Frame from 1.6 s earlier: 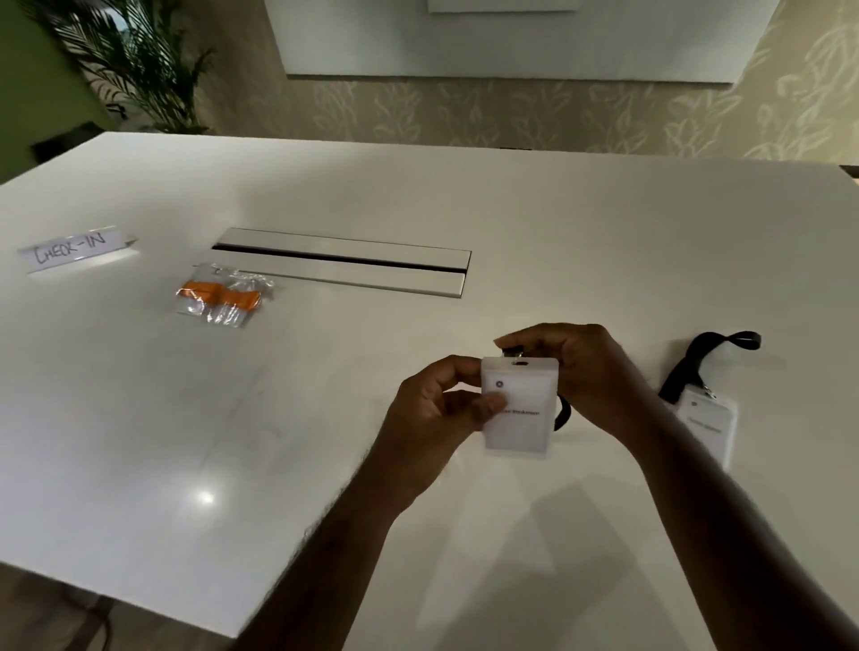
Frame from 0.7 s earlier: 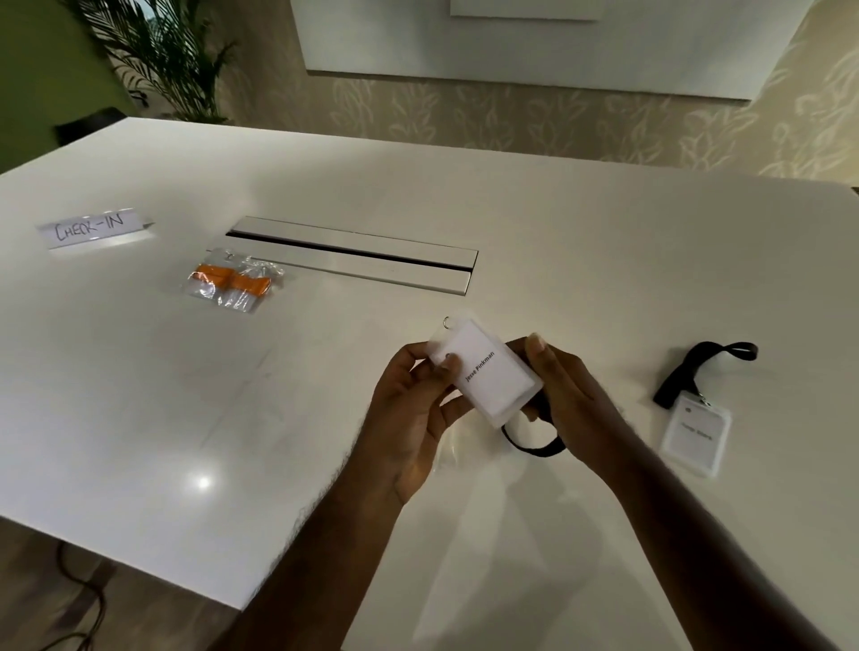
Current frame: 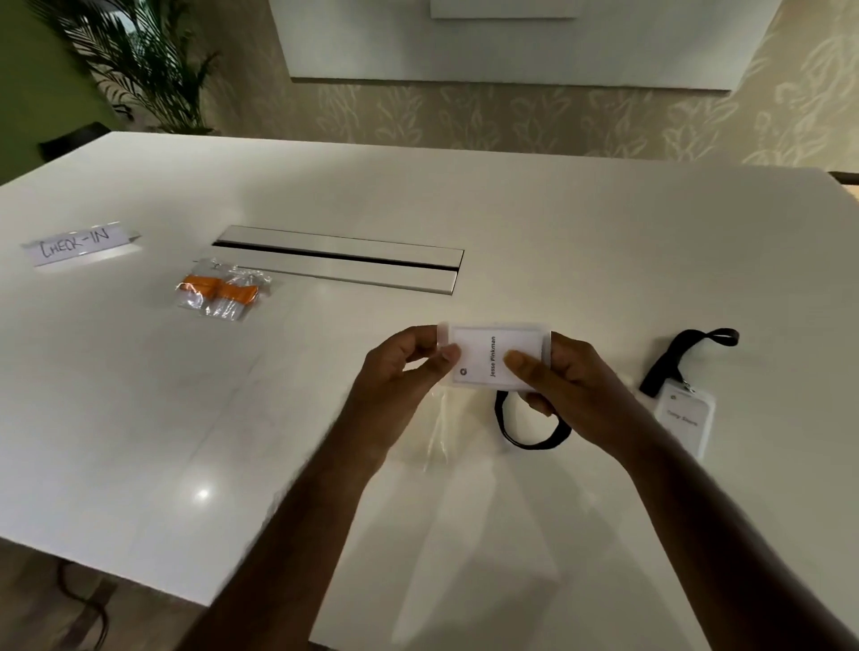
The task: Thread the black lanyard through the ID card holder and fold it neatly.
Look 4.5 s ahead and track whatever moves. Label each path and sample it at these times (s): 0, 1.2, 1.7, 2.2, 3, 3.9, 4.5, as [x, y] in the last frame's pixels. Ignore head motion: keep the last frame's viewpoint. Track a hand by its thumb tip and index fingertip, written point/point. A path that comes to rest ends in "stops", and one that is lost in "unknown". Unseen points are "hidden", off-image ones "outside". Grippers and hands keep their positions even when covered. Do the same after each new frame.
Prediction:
ID card holder with black lanyard: [495, 358] [470, 335] [494, 387] [499, 368] [457, 310] [429, 308] [488, 377]
left hand: [454, 347]/[455, 337] [435, 336]/[440, 350] [471, 365]/[473, 368] [463, 342]/[465, 341] [426, 303]/[427, 304] [403, 304]/[401, 304] [463, 353]/[469, 355]
right hand: [508, 353]/[502, 371] [514, 374]/[522, 377] [534, 352]/[536, 360] [498, 394]/[477, 382] [481, 379]/[461, 388] [491, 405]/[479, 443] [521, 271]/[496, 272]

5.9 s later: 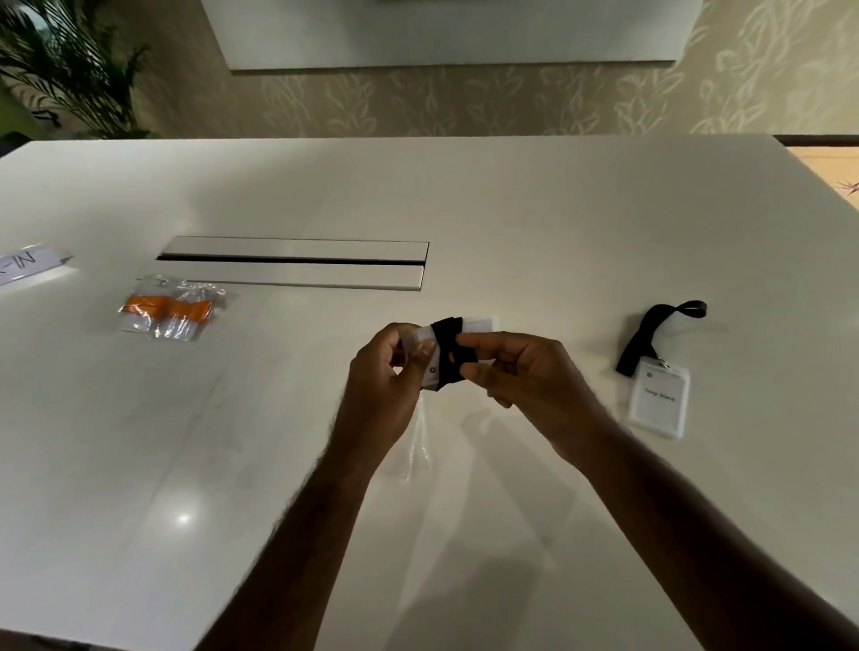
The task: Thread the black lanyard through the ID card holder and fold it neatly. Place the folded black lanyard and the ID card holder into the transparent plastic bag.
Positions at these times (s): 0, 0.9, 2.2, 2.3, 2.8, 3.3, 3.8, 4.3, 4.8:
ID card holder with black lanyard: [450, 352] [468, 374] [501, 403] [498, 404] [499, 407] [505, 403] [505, 410] [507, 412] [480, 415]
transparent plastic bag: [403, 447] [403, 447] [389, 428] [390, 427] [385, 405] [408, 404] [413, 409] [413, 401] [421, 398]
left hand: [425, 338]/[424, 340] [441, 359]/[444, 358] [383, 417]/[365, 390] [383, 418]/[368, 397] [361, 380]/[356, 373] [395, 418]/[400, 411] [448, 438]/[421, 422] [421, 432]/[419, 442] [430, 410]/[430, 413]
right hand: [467, 369]/[460, 337] [479, 338]/[467, 330] [515, 391]/[510, 375] [512, 392]/[508, 376] [510, 394]/[507, 379] [514, 390]/[511, 376] [515, 396]/[512, 384] [516, 398]/[512, 385] [492, 403]/[497, 392]

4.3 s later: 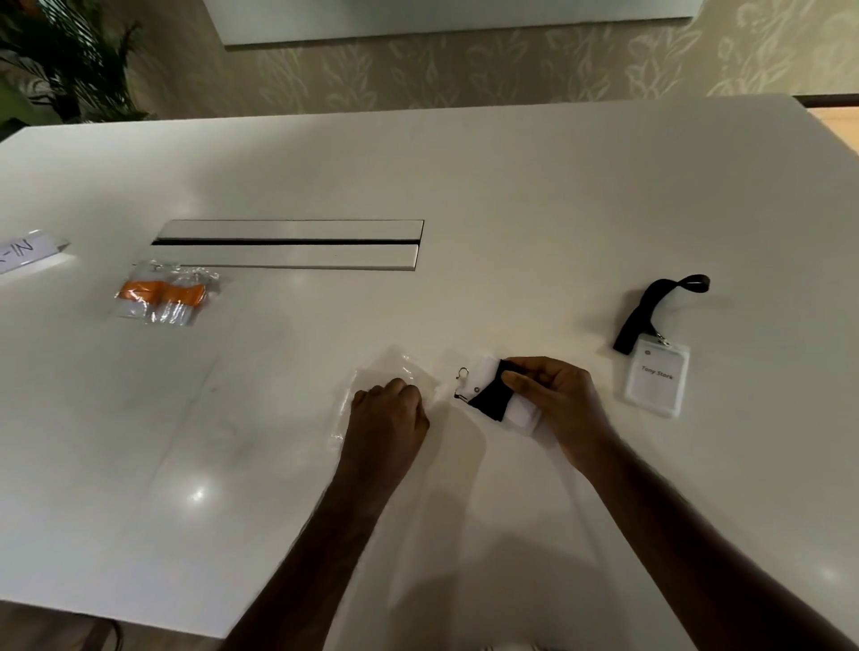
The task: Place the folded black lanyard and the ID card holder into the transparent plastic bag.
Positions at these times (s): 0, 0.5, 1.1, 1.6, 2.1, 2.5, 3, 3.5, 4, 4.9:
ID card holder with black lanyard: [498, 392] [470, 395] [451, 404] [467, 378] [454, 384] [465, 363] [460, 358] [459, 354] [458, 361] [458, 395]
transparent plastic bag: [396, 383] [398, 380] [411, 345] [397, 344] [388, 352] [418, 324] [414, 329] [429, 336] [435, 346] [454, 394]
left hand: [412, 413]/[410, 423] [420, 392]/[419, 395] [422, 364]/[417, 368] [427, 371]/[427, 370] [434, 368]/[430, 366] [432, 361]/[426, 360] [446, 360]/[442, 358] [455, 375]/[448, 376] [456, 373]/[452, 360] [449, 364]/[448, 355]
right hand: [507, 378]/[504, 365] [482, 384]/[488, 373] [459, 391]/[461, 374] [479, 363]/[482, 348] [459, 375]/[460, 354] [481, 353]/[487, 341] [465, 357]/[472, 340] [472, 352]/[486, 345] [469, 357]/[503, 353] [473, 372]/[492, 347]

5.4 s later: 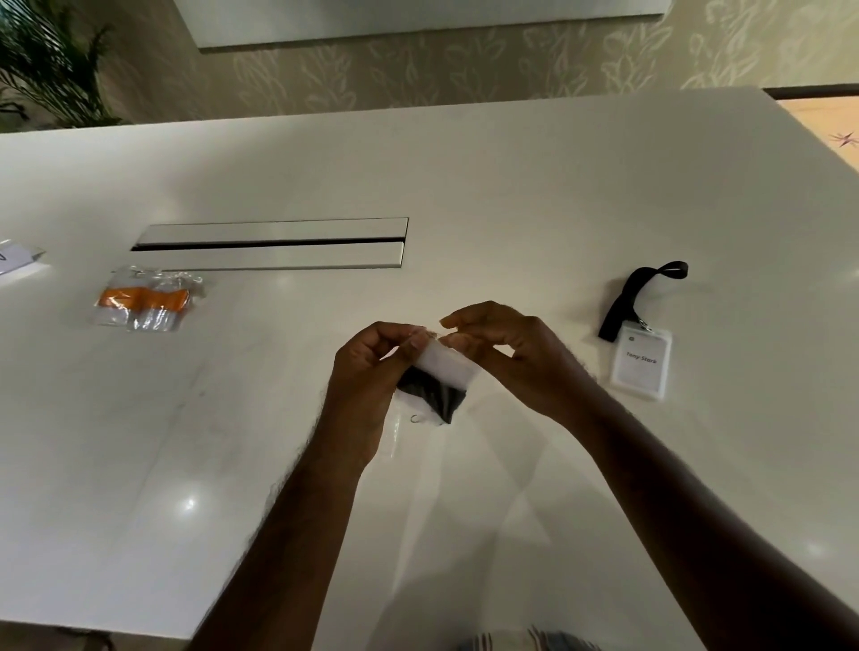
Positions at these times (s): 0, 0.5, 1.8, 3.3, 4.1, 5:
ID card holder with black lanyard: [436, 380] [440, 384] [442, 388] [302, 334] [191, 301] [195, 298]
transparent plastic bag: [435, 383] [439, 384] [442, 386] [303, 331] [194, 298] [199, 297]
left hand: [418, 336]/[420, 334] [412, 343]/[420, 339] [405, 346]/[411, 341] [283, 325]/[284, 320] [175, 306]/[167, 289] [189, 307]/[176, 294]
right hand: [458, 341]/[444, 339] [462, 356]/[448, 344] [489, 348]/[482, 357] [320, 334]/[310, 325] [209, 307]/[218, 301] [208, 306]/[235, 291]

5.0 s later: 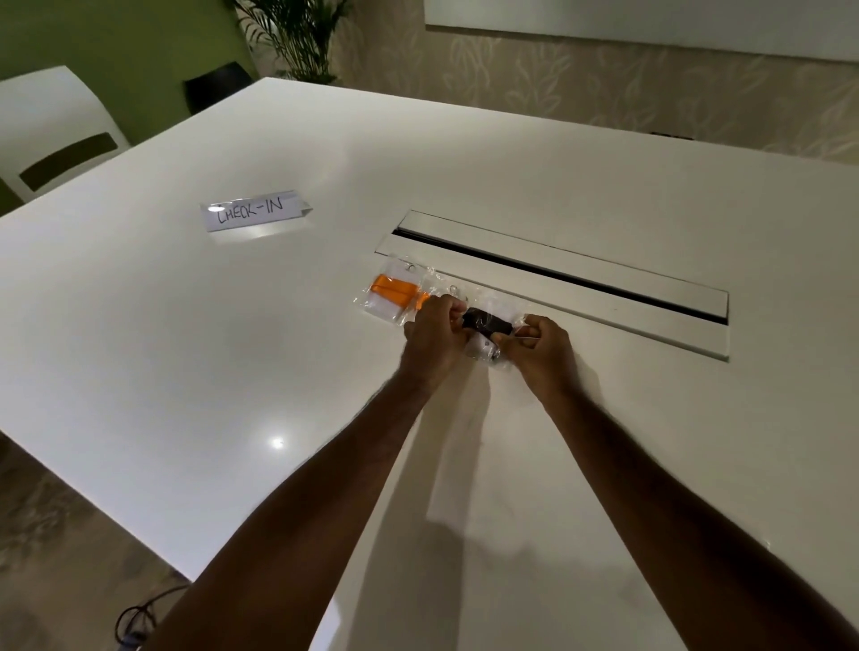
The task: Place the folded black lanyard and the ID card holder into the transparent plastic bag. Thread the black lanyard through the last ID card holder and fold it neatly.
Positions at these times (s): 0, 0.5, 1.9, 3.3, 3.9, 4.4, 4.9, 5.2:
ID card holder with black lanyard: [486, 325] [489, 327] [549, 356] stops
transparent plastic bag: [487, 323] [490, 326] [549, 354] stops
left hand: [473, 330]/[461, 311] [478, 339]/[468, 313] outside outside outside outside outside outside
right hand: [494, 337]/[518, 325] [502, 344]/[543, 317] outside outside outside outside outside outside

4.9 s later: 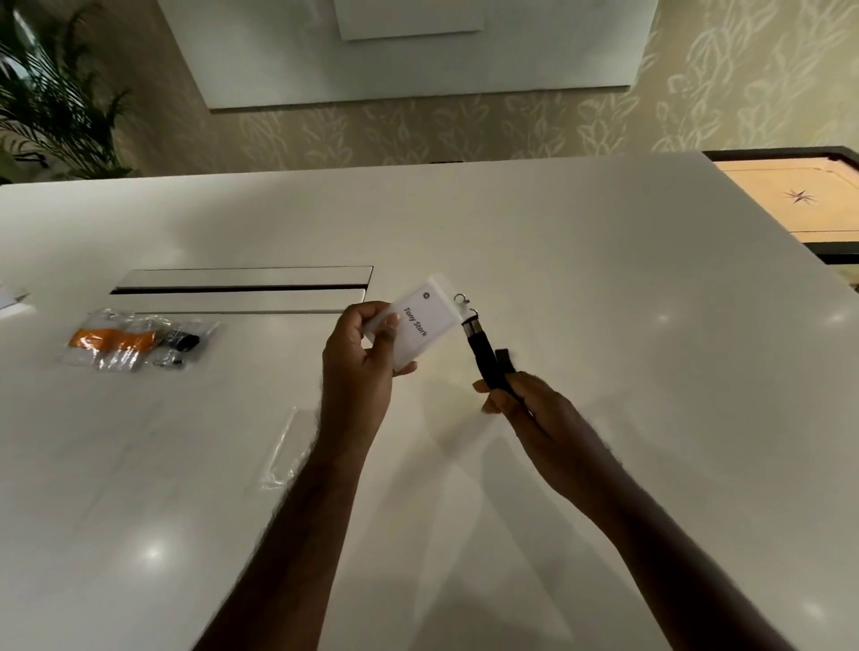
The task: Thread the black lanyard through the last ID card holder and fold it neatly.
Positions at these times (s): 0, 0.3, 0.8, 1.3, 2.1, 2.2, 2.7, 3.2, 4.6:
ID card holder with black lanyard (Tony Stark): [415, 322] [391, 304] [451, 353] [503, 384] [438, 318] [447, 329] [476, 373] [474, 358] [465, 357]
left hand: [388, 315]/[386, 310] [369, 295]/[363, 292] [440, 344]/[441, 334] [471, 357]/[484, 352] [413, 310]/[411, 305] [424, 317]/[422, 309] [458, 351]/[468, 342] [446, 342]/[450, 329] [441, 342]/[439, 336]
right hand: [503, 392]/[482, 391] [498, 388]/[486, 407] [450, 341]/[427, 341] [530, 271]/[480, 281] [477, 381]/[472, 410] [480, 370]/[478, 400] [513, 287]/[489, 299] [512, 349]/[483, 360] [472, 361]/[471, 386]

